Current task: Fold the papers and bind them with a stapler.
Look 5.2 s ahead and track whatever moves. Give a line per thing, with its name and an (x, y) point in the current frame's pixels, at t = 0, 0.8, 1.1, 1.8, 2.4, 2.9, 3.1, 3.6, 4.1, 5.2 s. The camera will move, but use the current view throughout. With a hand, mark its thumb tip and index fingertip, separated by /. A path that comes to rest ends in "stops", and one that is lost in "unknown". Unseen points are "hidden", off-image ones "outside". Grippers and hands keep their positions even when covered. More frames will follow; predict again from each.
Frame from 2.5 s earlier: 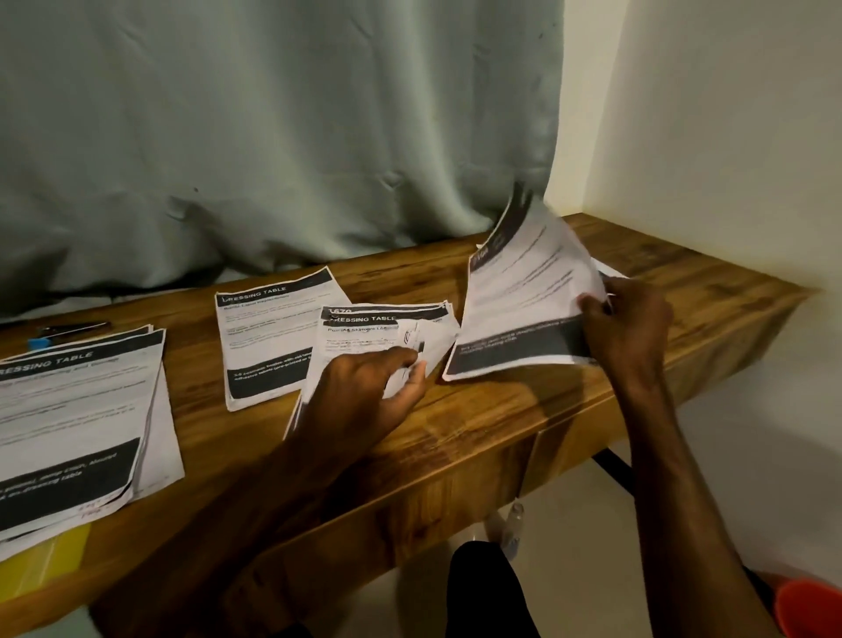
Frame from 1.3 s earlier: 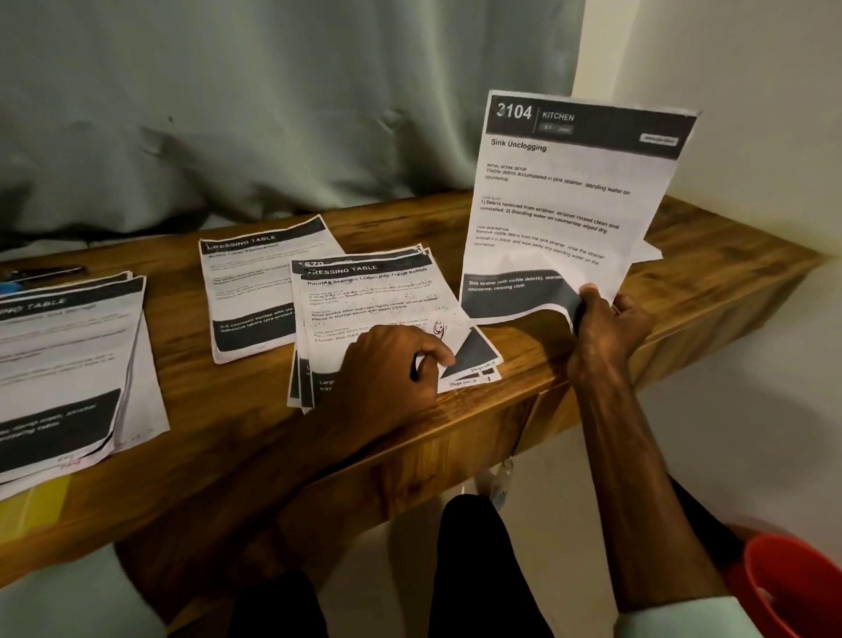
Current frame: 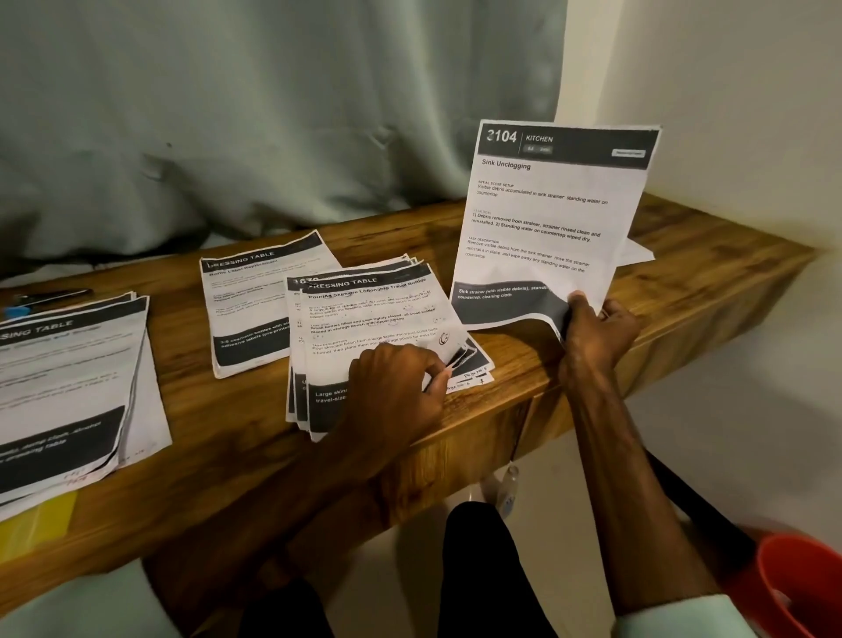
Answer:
Kitchen 3104 printed sheet: (550, 226) (554, 214) (601, 227) (458, 307) hidden hidden hidden hidden hidden hidden
paper stack with skincare lotion page: (379, 335) (389, 336) (392, 338) (344, 334) (374, 328) (376, 341) (377, 341) (382, 328) (370, 222) (376, 222)
left hand: (452, 360)/(442, 360) (344, 294)/(331, 297) (358, 302)/(343, 301) (307, 265)/(298, 273) (436, 341)/(427, 341) (314, 343)/(281, 344) (330, 356)/(288, 343) (349, 327)/(320, 319) (320, 253)/(317, 236) (259, 35)/(286, 90)
right hand: (573, 294)/(574, 288) (589, 276)/(593, 272) (618, 279)/(627, 278) (521, 303)/(523, 288) (456, 279)/(449, 320) (423, 273)/(452, 311) (417, 324)/(445, 310) (419, 337)/(441, 297) (418, 228)/(421, 212) (465, 19)/(447, 85)

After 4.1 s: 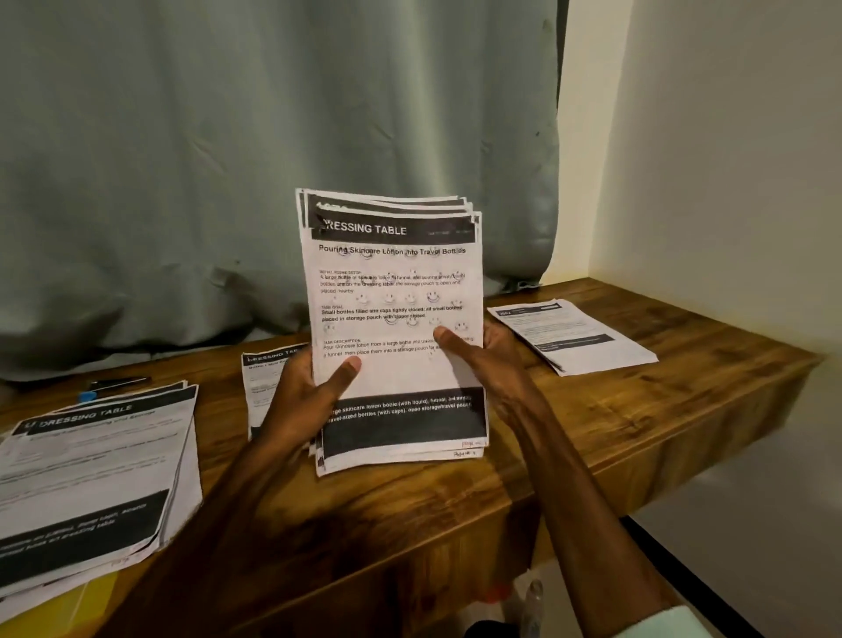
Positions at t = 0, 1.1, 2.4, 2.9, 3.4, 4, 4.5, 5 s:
paper stack with skincare lotion page: (397, 332) (406, 339) (404, 341) (411, 313) (463, 332) (454, 354) (462, 353) (462, 353)
Dressing Table paper stack: (266, 381) (266, 381) (266, 381) (266, 381) (266, 381) (266, 381) (266, 381) (292, 393)
left hand: (355, 358)/(353, 342) (327, 209)/(342, 241) (339, 207)/(349, 234) (362, 289)/(363, 283) (434, 348)/(432, 338) (431, 392)/(425, 371) (388, 402)/(375, 396) (301, 432)/(267, 405)
right hand: (437, 337)/(440, 323) (474, 198)/(461, 237) (483, 194)/(467, 197) (464, 268)/(461, 272) (511, 349)/(523, 339) (497, 354)/(512, 337) (406, 399)/(404, 393) (349, 414)/(364, 398)

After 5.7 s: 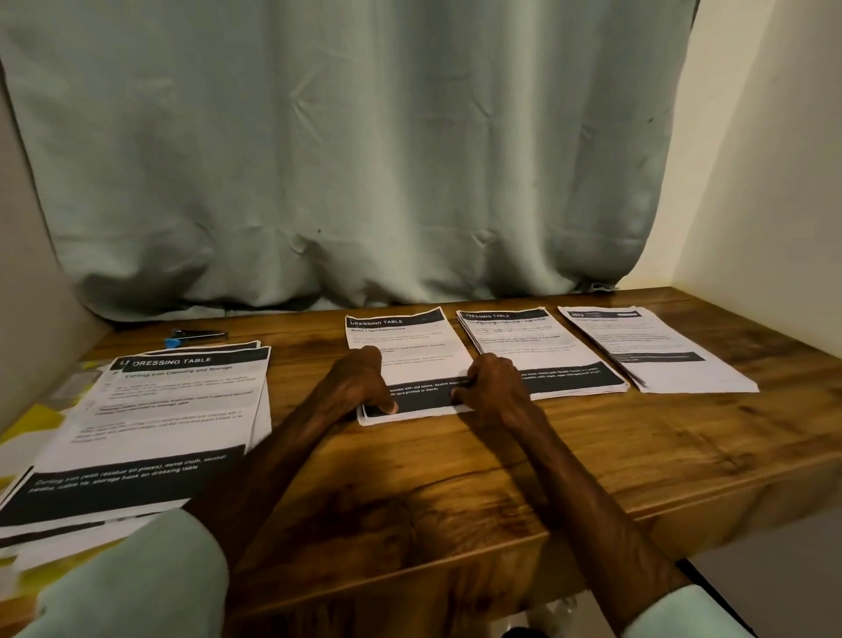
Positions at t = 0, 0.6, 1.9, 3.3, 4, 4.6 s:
Dressing Table paper stack: (410, 363) (434, 362) stops
Dressing Table curling iron sheet: (158, 428) (158, 428) (192, 428) (237, 316) (295, 260) (297, 307)
left hand: (395, 409)/(377, 367) (354, 380)/(344, 364) (217, 412)/(208, 394) (136, 344)/(125, 339) (169, 307)/(177, 291) (182, 288)/(197, 276)
right hand: (451, 393)/(466, 382) (372, 389)/(373, 378) (223, 389)/(248, 380) (276, 327)/(275, 323) (337, 290)/(338, 274) (342, 298)/(341, 282)

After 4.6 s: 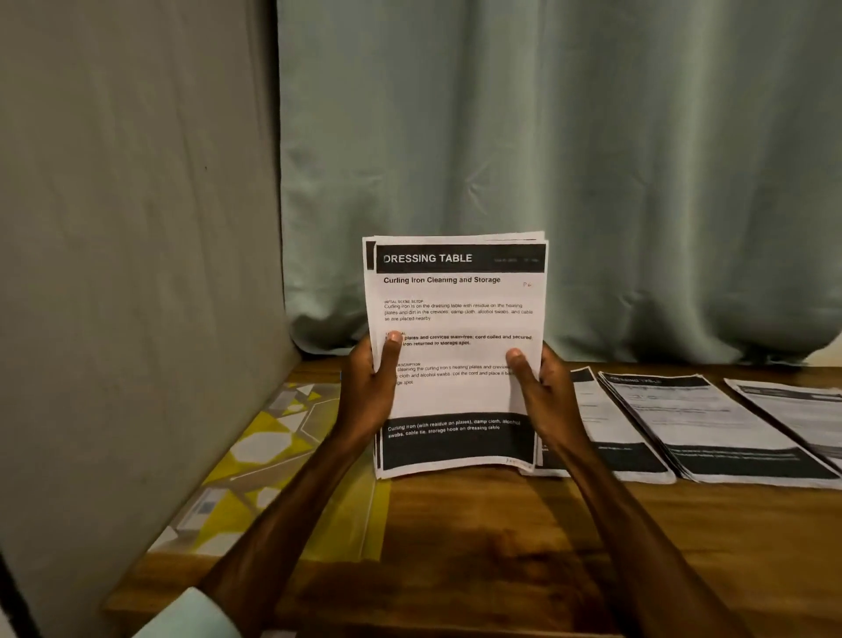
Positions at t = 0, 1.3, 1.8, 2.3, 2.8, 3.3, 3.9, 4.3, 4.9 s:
Dressing Table curling iron sheet: (458, 355) (489, 439) (475, 439) (474, 462) (466, 454) (455, 442) (450, 441) (401, 405) (417, 426)
Living Room printed sheet: hidden (568, 433) (574, 448) (581, 482) (580, 471) (575, 446) (572, 442) (581, 417) (591, 395)
left hand: (394, 335)/(402, 326) (429, 407)/(433, 404) (418, 402)/(425, 392) (425, 414)/(428, 405) (420, 400)/(412, 388) (412, 389)/(411, 382) (410, 390)/(409, 381) (357, 358)/(358, 356) (382, 373)/(388, 374)
right hand: (513, 353)/(511, 337) (548, 403)/(549, 398) (561, 404)/(557, 398) (555, 425)/(561, 418) (576, 413)/(584, 411) (606, 396)/(612, 397) (602, 393)/(606, 394) (652, 404)/(659, 404) (639, 397)/(646, 398)

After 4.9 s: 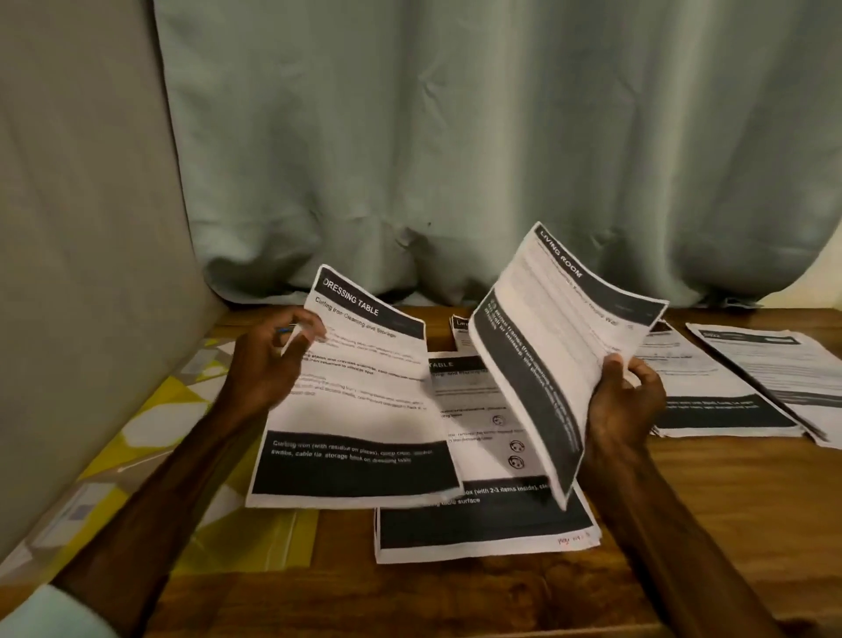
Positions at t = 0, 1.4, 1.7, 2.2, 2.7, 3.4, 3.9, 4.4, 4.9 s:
Dressing Table curling iron sheet: (358, 395) (390, 522) (393, 530) (403, 529) (407, 531) (402, 555) (406, 553) (418, 379) (438, 391)
Living Room printed sheet: (559, 349) (354, 391) (359, 393) (362, 390) (365, 392) (360, 396) (356, 397) (330, 369) (340, 397)
Dressing Table cosmetics sheet: (480, 454) (482, 458) (482, 454) (488, 438) (503, 405) (527, 380) (529, 376) (576, 341) (592, 333)
left hand: (315, 329)/(322, 331) (324, 341)/(297, 299) (326, 344)/(301, 301) (327, 340)/(302, 301) (327, 340)/(303, 306) (321, 347)/(326, 327) (322, 350)/(328, 330) (287, 336)/(288, 322) (305, 335)/(310, 330)
right hand: (613, 351)/(619, 351) (509, 405)/(532, 400) (521, 400)/(530, 399) (511, 401)/(524, 404) (547, 359)/(539, 363) (572, 366)/(577, 352) (569, 362)/(575, 348) (619, 362)/(628, 353) (631, 358)/(643, 351)

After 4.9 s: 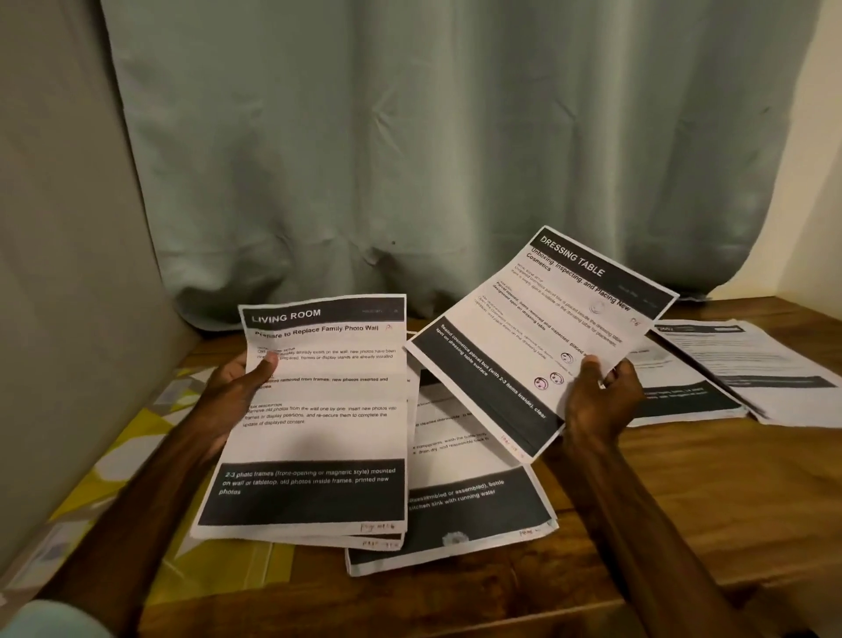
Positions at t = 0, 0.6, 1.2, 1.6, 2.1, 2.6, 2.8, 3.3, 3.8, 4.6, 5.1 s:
Dressing Table curling iron sheet: (410, 401) (406, 478) hidden hidden hidden hidden hidden hidden hidden hidden hidden
Living Room printed sheet: (316, 414) (308, 426) (340, 409) (333, 412) (332, 414) (332, 414) (330, 411) (330, 416) (312, 433) (324, 531) (314, 514)
Dressing Table cosmetics sheet: (542, 335) (485, 354) (388, 536) (378, 535) (380, 536) (379, 532) (378, 530) (377, 533) (359, 538) (365, 553) (354, 532)
Kitchen 3800 printed sheet: (450, 476) (450, 476) (450, 476) (450, 476) (452, 463) (458, 442) (466, 407) (541, 332) (419, 343) (311, 403) (304, 388)
mostly blank white sheet: hidden hidden hidden hidden hidden (459, 493) (459, 493) (459, 493) (459, 493) (459, 493) (444, 467)
left hand: (277, 357)/(282, 352) (271, 353)/(286, 356) (285, 359)/(287, 350) (286, 357)/(283, 346) (287, 358)/(285, 346) (286, 357)/(283, 346) (284, 356)/(283, 347) (287, 357)/(285, 348) (288, 355)/(284, 345) (300, 366)/(301, 360) (277, 361)/(279, 353)
right hand: (585, 356)/(596, 348) (536, 352)/(540, 339) (408, 377)/(390, 379) (459, 375)/(455, 371) (468, 422)/(496, 413) (488, 388)/(497, 386) (515, 349)/(523, 355) (594, 341)/(595, 342) (496, 329)/(496, 328) (398, 368)/(418, 355) (466, 401)/(494, 400)

